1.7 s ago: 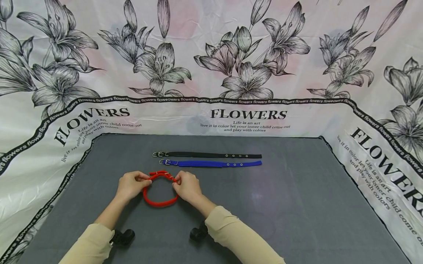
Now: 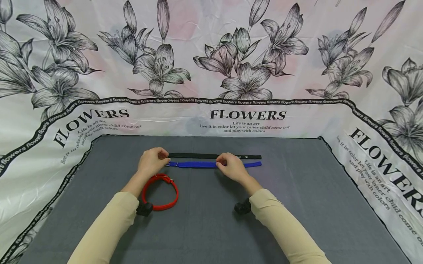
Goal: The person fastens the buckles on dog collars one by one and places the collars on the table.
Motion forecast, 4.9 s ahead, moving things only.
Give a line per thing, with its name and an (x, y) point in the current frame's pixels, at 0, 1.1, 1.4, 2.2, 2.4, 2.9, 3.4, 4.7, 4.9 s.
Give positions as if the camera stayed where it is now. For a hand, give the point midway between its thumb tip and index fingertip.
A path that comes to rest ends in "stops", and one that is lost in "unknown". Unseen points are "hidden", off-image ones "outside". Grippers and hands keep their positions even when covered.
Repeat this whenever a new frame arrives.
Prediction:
blue dog collar: (209, 165) (210, 165) (210, 165) (210, 164) (210, 161) (210, 157) (210, 155) (209, 160) (209, 168)
left hand: (173, 157) (184, 161) (184, 163) (184, 163) (184, 162) (183, 159) (178, 156) (175, 142) (176, 142)
right hand: (220, 163) (247, 163) (247, 164) (249, 164) (249, 162) (250, 159) (250, 157) (247, 144) (247, 143)

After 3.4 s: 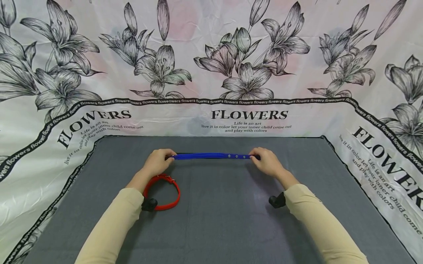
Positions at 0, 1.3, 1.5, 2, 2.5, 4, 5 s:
blue dog collar: (211, 155) (210, 160) (210, 168) (211, 176) (212, 184) (213, 197) (212, 198)
left hand: (180, 157) (176, 143) (177, 142) (186, 141) (196, 144) (214, 157) (214, 160)
right hand: (252, 157) (248, 144) (249, 143) (240, 143) (236, 144) (222, 162) (220, 163)

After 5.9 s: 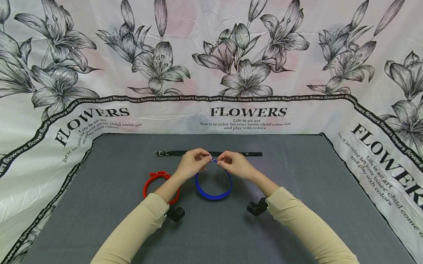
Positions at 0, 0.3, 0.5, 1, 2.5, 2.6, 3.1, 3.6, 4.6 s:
left hand: (215, 156) (213, 155) (212, 154) (214, 158) (208, 151) (208, 151) (209, 153) (212, 154) (216, 158)

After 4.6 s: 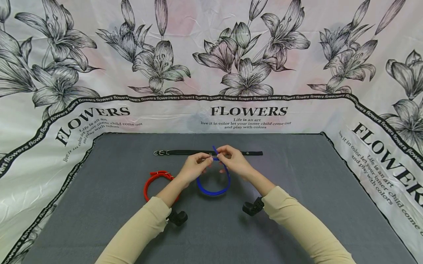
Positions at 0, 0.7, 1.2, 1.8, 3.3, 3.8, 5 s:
left hand: (216, 158) (215, 156) (214, 158) (214, 157) (210, 153) (205, 148) (214, 158)
right hand: (220, 154) (219, 161) (218, 162) (217, 162) (217, 161) (217, 160) (216, 163)

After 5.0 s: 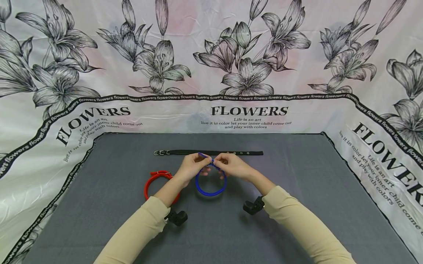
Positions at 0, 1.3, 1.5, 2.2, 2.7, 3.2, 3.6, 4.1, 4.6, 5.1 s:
blue dog collar: (210, 194) (207, 189) (207, 189) (207, 188) (206, 190) (206, 189) (207, 186) (208, 187) (210, 186) (210, 183)
right hand: (217, 163) (218, 161) (219, 161) (219, 160) (217, 161) (217, 161) (219, 160) (221, 163) (220, 157) (221, 155)

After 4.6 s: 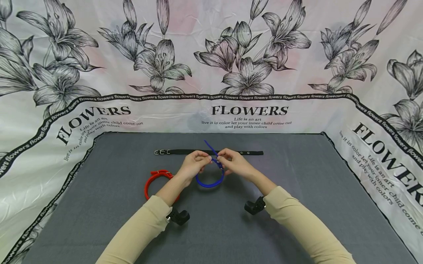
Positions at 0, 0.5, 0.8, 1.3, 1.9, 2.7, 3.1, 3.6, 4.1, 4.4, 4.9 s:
blue dog collar: (210, 186) (210, 182) (209, 184) (210, 187) (210, 190) (206, 191) (204, 192) (205, 193) (205, 191) stops

